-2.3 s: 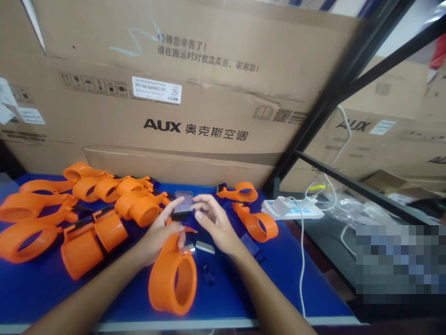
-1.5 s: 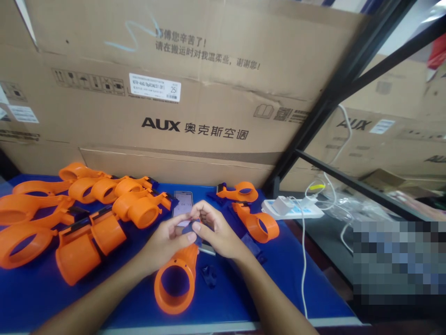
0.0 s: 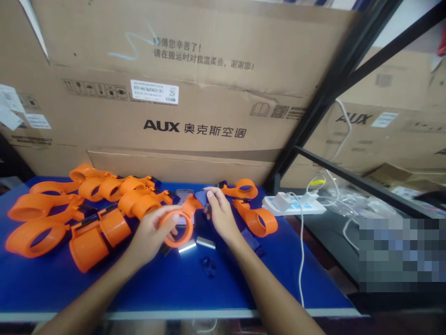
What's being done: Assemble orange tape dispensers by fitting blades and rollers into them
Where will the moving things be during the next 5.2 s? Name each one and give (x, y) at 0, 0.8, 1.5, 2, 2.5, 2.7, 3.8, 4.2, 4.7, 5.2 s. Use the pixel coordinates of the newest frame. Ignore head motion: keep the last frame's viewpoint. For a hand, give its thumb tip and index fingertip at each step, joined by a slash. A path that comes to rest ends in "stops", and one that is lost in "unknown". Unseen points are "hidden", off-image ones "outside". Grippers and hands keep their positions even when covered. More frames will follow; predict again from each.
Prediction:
orange tape dispenser: (180, 223) (108, 296) (100, 264) stops
orange tape dispenser: (38, 205) (38, 205) (38, 205) (27, 205) (108, 252) (174, 289) (187, 235) (173, 220) (165, 234) (172, 241)
silver metal blade: (187, 247) (187, 247) (187, 247) (187, 247) (187, 247) (187, 247) (187, 247) (187, 247) (192, 222) (198, 195)
left hand: (181, 215)/(183, 204) (113, 296)/(118, 270) (39, 202)/(28, 190) (42, 192)/(25, 195) unknown
right hand: (210, 189)/(206, 192) (207, 193)/(203, 193) (206, 193)/(200, 197) (206, 194)/(201, 196) (205, 199)/(197, 193) (205, 212)/(186, 206) (202, 197)/(202, 191) (197, 218)/(198, 220) (195, 228)/(194, 230) (204, 196)/(199, 197)

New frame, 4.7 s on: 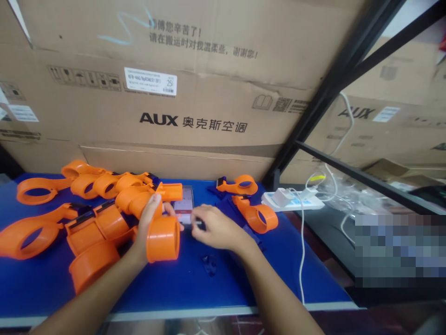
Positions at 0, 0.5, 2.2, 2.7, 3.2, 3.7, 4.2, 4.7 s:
orange tape dispenser: (163, 233) (171, 240) (176, 240) (177, 242) (179, 245) (180, 247) (183, 250) (171, 250)
silver metal blade: (191, 219) (197, 192) (185, 191) hidden hidden hidden hidden hidden
black roller: hidden hidden hidden hidden (189, 226) (190, 200) (186, 203) (181, 203)
left hand: (160, 193)/(171, 214) (174, 202)/(174, 212) (175, 200)/(177, 217) unknown
right hand: (195, 225)/(193, 227) (204, 192)/(199, 193) (198, 200)/(191, 195) (192, 206)/(185, 202) (186, 230)/(185, 226) (194, 206)/(190, 194) (194, 213)/(186, 195) (205, 250)/(209, 246)

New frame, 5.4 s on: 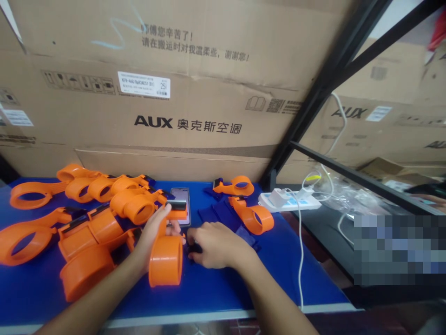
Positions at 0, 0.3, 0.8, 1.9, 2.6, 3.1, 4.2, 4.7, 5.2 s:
orange tape dispenser: (167, 254) (165, 254) (167, 253) (175, 255) (174, 251) (175, 250) (171, 266) (173, 256) (175, 257)
black roller: (177, 206) (176, 205) (173, 203) (169, 207) (167, 204) (167, 204) hidden hidden hidden
small dark blue clip: (194, 248) (191, 245) (197, 207) (182, 203) (180, 202) (179, 202) (181, 214) (172, 207) (171, 207)
dark blue plastic guard plate: hidden hidden hidden (220, 211) (220, 211) (220, 211) hidden hidden (209, 211)
left hand: (172, 202)/(175, 224) (170, 202)/(174, 224) (168, 203)/(175, 220) (179, 211)/(176, 207) (178, 211)/(172, 202) (178, 211)/(172, 202) (187, 220)/(190, 203) (176, 209)/(182, 202) (174, 209)/(184, 202)
right hand: (194, 254)/(192, 245) (192, 247)/(191, 245) (193, 208)/(200, 207) (182, 211)/(180, 194) (186, 217)/(180, 197) (187, 219)/(180, 195) (181, 211)/(186, 207) (211, 209)/(215, 210) (204, 211)/(210, 210)

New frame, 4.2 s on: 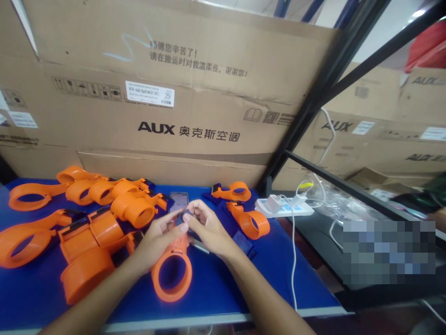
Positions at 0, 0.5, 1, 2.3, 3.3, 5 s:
orange tape dispenser: (172, 268) (174, 259) (175, 260) (192, 255) (190, 238) (190, 229)
small dark blue clip: (183, 218) (173, 211) (172, 210) (173, 214) (171, 212) (195, 192)
dark blue plastic guard plate: hidden hidden (208, 215) (195, 209) (195, 214) (194, 207)
left hand: (189, 224)/(190, 207) (177, 213)/(182, 206) (175, 213)/(185, 206) (178, 214)/(182, 204) (175, 213)/(171, 201) (196, 249)/(170, 196)
right hand: (183, 215)/(187, 210) (210, 213)/(214, 214) (203, 215)/(209, 214) (190, 210)/(189, 200) (186, 220)/(183, 205) (202, 200)/(203, 219)

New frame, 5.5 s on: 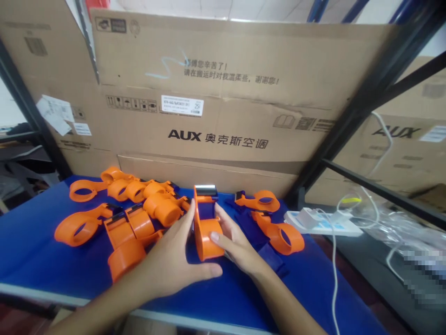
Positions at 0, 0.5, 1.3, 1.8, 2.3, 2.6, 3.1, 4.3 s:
orange tape dispenser: (208, 233) (211, 226) (211, 230) (211, 227) (184, 224) (171, 226) (188, 204) (189, 196)
orange tape dispenser: (114, 175) (114, 175) (103, 177) (88, 178) (105, 170) (116, 164) (136, 175) (181, 212)
orange tape dispenser: (86, 190) (79, 194) (71, 199) stops
black roller: (206, 191) (193, 191) (191, 195) (194, 193) (183, 200) (169, 200) (185, 189) hidden
small dark blue clip: (216, 195) (203, 195) (201, 198) hidden hidden hidden hidden hidden
right hand: (212, 230)/(208, 199) (218, 209)/(208, 202) (218, 210)/(206, 205) (218, 207)/(209, 204) (183, 211)/(181, 213) (169, 212)/(167, 216) (190, 189)/(184, 199) (207, 185)/(203, 177)

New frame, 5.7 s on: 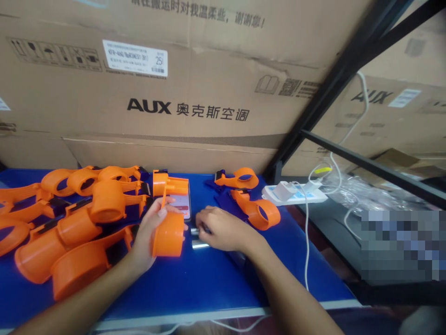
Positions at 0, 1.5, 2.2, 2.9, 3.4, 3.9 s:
orange tape dispenser: (169, 229) (168, 249) (170, 257) (174, 251) (145, 242) (131, 235)
silver metal blade: (196, 231) (202, 194) (200, 200) (183, 194) (158, 183) (139, 174)
left hand: (168, 207)/(172, 200) (174, 205)/(176, 224) (177, 207)/(178, 228) (176, 206)/(179, 206) (153, 195)/(155, 218) (129, 188)/(141, 203)
right hand: (203, 228)/(201, 231) (200, 196)/(202, 198) (198, 200)/(200, 202) (196, 204)/(186, 202) (185, 224)/(176, 205) (168, 248)/(163, 230)

